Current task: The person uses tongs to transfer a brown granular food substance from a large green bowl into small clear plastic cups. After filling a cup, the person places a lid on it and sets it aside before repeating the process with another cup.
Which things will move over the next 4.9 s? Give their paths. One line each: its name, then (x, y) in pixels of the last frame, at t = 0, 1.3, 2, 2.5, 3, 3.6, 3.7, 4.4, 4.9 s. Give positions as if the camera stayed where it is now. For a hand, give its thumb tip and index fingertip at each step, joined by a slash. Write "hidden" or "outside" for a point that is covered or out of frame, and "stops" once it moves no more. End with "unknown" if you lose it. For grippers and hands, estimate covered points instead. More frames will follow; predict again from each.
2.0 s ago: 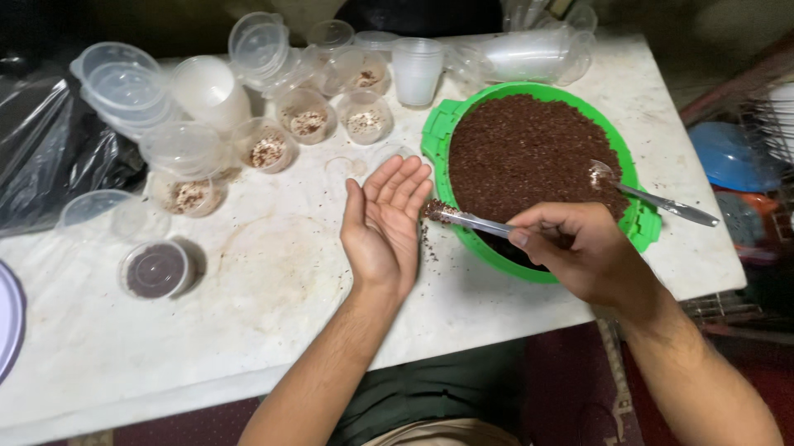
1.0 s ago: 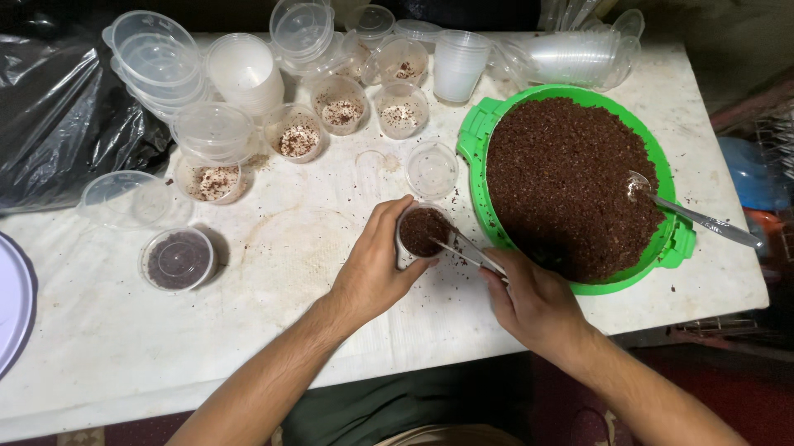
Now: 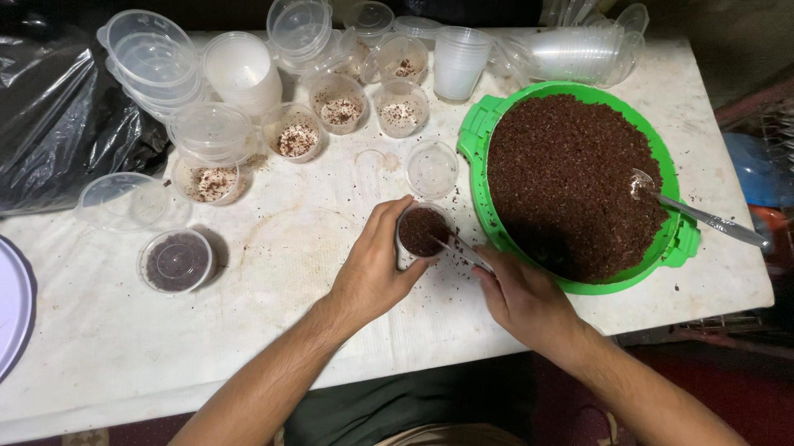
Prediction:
metal tongs: (471, 255) (501, 205) (506, 210) (497, 216) (499, 222) (495, 213) (509, 211) (503, 217) (498, 225)
right hand: (471, 272)/(471, 250) (489, 208)/(498, 200) (490, 210)/(501, 205) (474, 218)/(484, 212) (485, 219)/(493, 215) (484, 211)/(498, 208) (492, 208)/(504, 203) (484, 214)/(494, 209) (481, 226)/(489, 219)

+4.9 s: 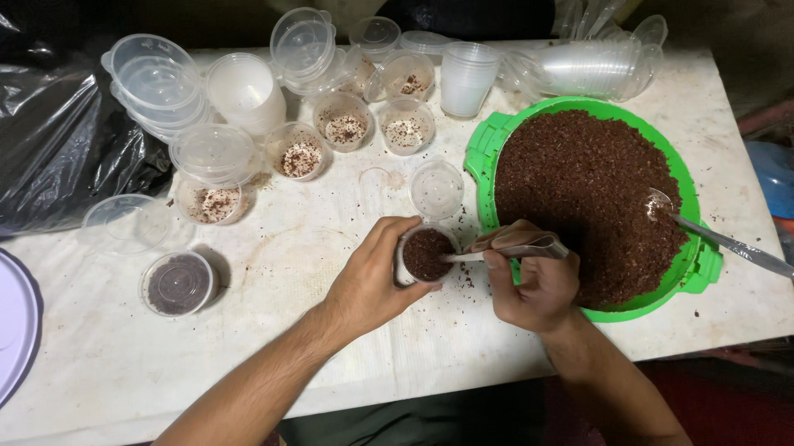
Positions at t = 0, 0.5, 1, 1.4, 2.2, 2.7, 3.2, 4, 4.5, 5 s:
metal tongs: (506, 251) (506, 252) (490, 256) (494, 244) (485, 259) (495, 261) (509, 254) (508, 245) (527, 252) (496, 304)
right hand: (488, 252)/(496, 245) (492, 251)/(499, 243) (474, 256)/(481, 250) (483, 248)/(493, 244) (472, 259)/(480, 253) (478, 260)/(484, 253) (495, 253)/(503, 245) (490, 245)/(497, 239) (513, 259)/(526, 250) (490, 317)/(515, 325)

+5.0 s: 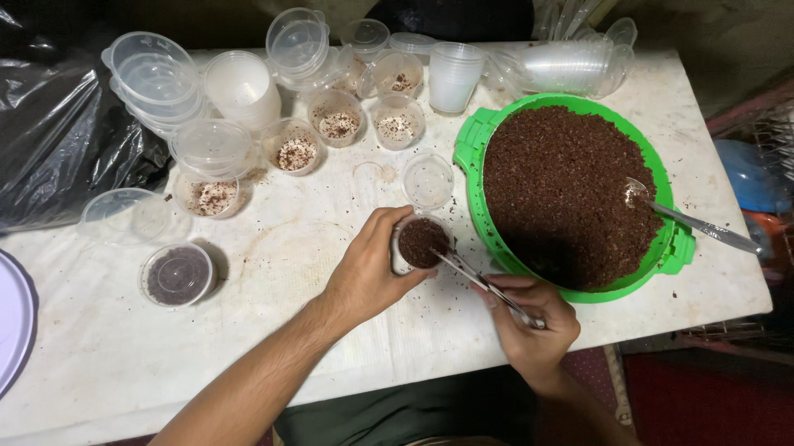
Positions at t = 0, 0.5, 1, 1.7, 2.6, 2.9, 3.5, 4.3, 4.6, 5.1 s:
metal tongs: (489, 286) (493, 279) (502, 276) (600, 279) stops
small clear plastic cup with hinged lid: (422, 243) (422, 240) (419, 240) (422, 240) (422, 240) (418, 240) (407, 230) stops
left hand: (435, 273)/(410, 210) (435, 269)/(410, 208) (433, 269)/(407, 209) (533, 287)/(536, 234) (425, 286)/(390, 197) (419, 270)/(382, 195) (398, 264)/(377, 193) (386, 240)/(396, 211) stops
right hand: (483, 298)/(508, 303) (495, 299)/(519, 295) (506, 297)/(530, 293) (602, 282)/(628, 292) (468, 164)/(464, 141) (465, 158)/(453, 135) (417, 253)/(403, 245) (419, 254)/(409, 205) (419, 254)/(406, 208) (417, 256)/(410, 211)

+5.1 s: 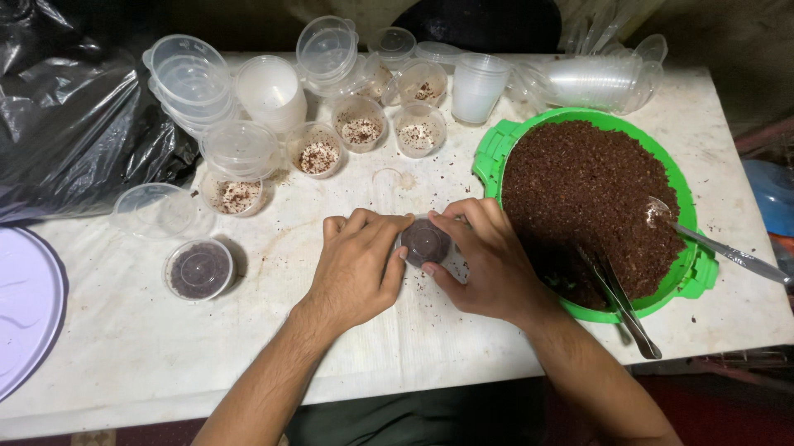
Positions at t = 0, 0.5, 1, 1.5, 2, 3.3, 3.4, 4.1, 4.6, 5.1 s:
small clear plastic cup with hinged lid: (424, 243) (424, 244) (422, 248) (421, 246) (422, 246) (293, 245) (236, 250) (139, 277) (155, 266) (199, 225)
small clear plastic cup with hinged lid and white bits: (237, 193) (237, 193) (237, 193) (237, 193) (237, 193) (237, 193) (237, 193) (237, 193) (240, 203) (363, 243)
left hand: (401, 246)/(414, 225) (398, 240)/(413, 226) (405, 241)/(411, 230) (412, 262)/(407, 226) (406, 261)/(409, 225) (282, 272)/(262, 249) (219, 278)/(200, 256) (165, 302)/(96, 275) (200, 289)/(145, 271) (243, 251)/(187, 226)
right hand: (431, 265)/(427, 221) (438, 268)/(432, 224) (439, 272)/(440, 234) (438, 272)/(438, 233) (441, 270)/(442, 234) (323, 269)/(309, 235) (265, 275)/(253, 238) (221, 271)/(202, 241) (254, 227)/(260, 222) (376, 267)/(380, 265)

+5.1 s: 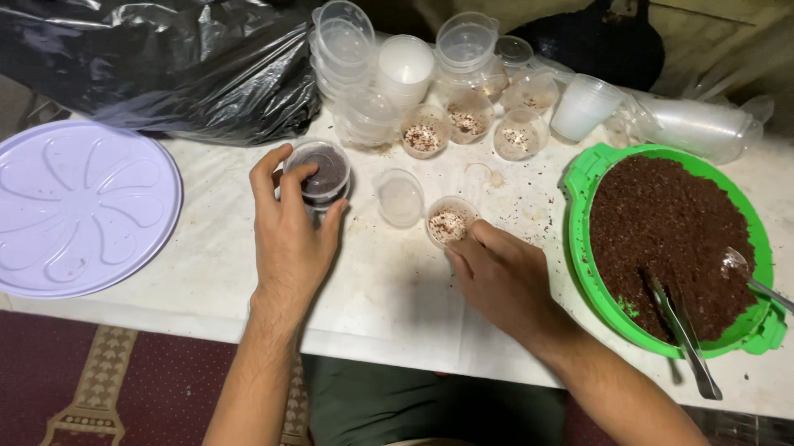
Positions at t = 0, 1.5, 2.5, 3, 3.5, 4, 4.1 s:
metal tongs: (681, 332) (681, 332) (681, 332) (681, 332) (676, 301) (689, 305) (669, 321)
small clear plastic cup with hinged lid: (318, 171) (336, 151) stops
small clear plastic cup with hinged lid and white bits: (449, 223) (508, 275) (506, 277) (503, 272) (505, 256) stops
left hand: (344, 205)/(312, 169) (479, 286)/(517, 232) (480, 302)/(522, 226) (485, 319)/(530, 235) (607, 359)/(626, 303) (610, 328)/(617, 310) (613, 329)/(614, 313)
right hand: (457, 248)/(458, 248) (498, 306)/(534, 237) (509, 310)/(530, 246) (531, 274)/(532, 275) (672, 310)/(718, 315) (697, 341)/(710, 320) (692, 351)/(691, 333)

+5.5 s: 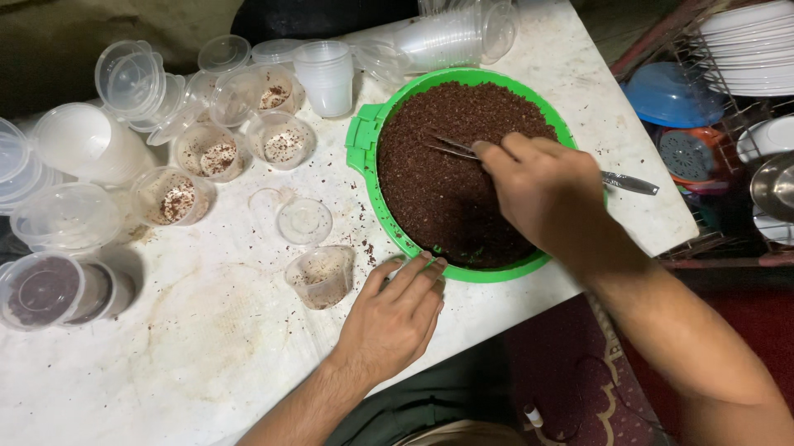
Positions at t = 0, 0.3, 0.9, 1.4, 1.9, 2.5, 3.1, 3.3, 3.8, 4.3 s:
metal tongs: (469, 152) (481, 210) (493, 230) (510, 220) (505, 215) (497, 232) (478, 192) (444, 198) (486, 200) (458, 222)
right hand: (499, 158)/(476, 144) (510, 225)/(483, 204) (513, 244)/(504, 224) (529, 232)/(531, 240) (518, 232)/(515, 207) (511, 245)/(509, 224) (496, 198)/(487, 187) (464, 190)/(449, 197) (525, 212)/(511, 210) (478, 221)/(473, 224)

